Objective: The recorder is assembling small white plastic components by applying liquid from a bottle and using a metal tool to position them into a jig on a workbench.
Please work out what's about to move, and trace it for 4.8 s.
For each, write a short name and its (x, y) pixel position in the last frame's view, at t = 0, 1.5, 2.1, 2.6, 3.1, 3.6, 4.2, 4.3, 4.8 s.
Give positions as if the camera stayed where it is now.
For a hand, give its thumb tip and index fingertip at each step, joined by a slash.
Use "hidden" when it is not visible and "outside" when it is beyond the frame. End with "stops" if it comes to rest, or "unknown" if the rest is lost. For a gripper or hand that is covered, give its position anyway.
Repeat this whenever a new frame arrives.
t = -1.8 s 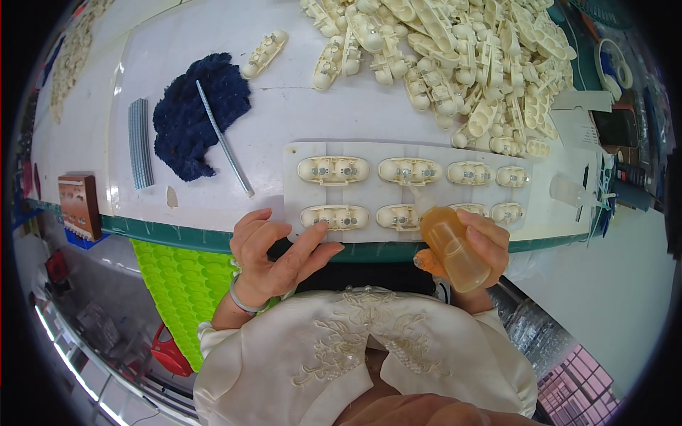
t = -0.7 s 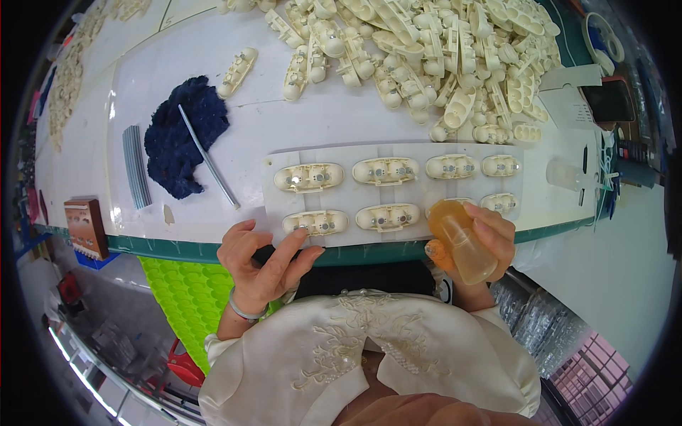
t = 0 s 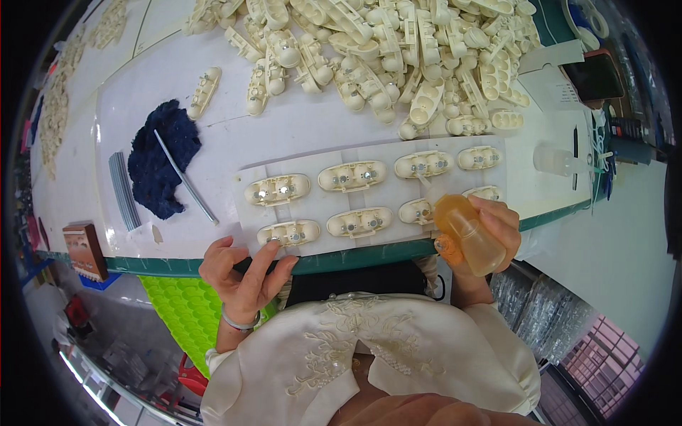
squeeze bottle of amber liquid: (467, 232) (493, 227) (516, 224) (527, 220) (531, 220) (533, 220) (514, 248) (479, 262) (363, 285)
right hand: (431, 247)/(486, 213) (463, 231)/(507, 210) (490, 218)/(529, 206) (516, 212)/(537, 200) (526, 214)/(540, 201) (529, 212)/(544, 201) (503, 242)/(528, 222) (467, 276)/(499, 235) (361, 291)/(369, 278)

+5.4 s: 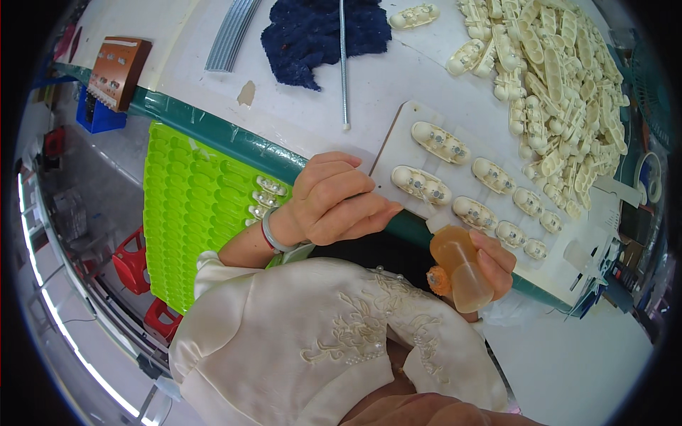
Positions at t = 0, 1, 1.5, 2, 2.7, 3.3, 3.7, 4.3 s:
squeeze bottle of amber liquid: (460, 266) (457, 270) (458, 279) (476, 283) (477, 283) (485, 288) (488, 288) (501, 294)
left hand: (391, 207)/(381, 206) (384, 204)/(375, 202) (385, 205)/(374, 205) (381, 201)/(365, 204) (380, 200)/(362, 204) (375, 196)/(361, 199) (373, 192)/(360, 198) (369, 188)/(353, 191)
right hand: (444, 270)/(475, 257) (441, 276)/(475, 266) (441, 283)/(474, 276) (459, 285)/(491, 282) (463, 285)/(494, 282) (471, 288)/(502, 286) (473, 289)/(504, 286) (481, 294)/(518, 293)

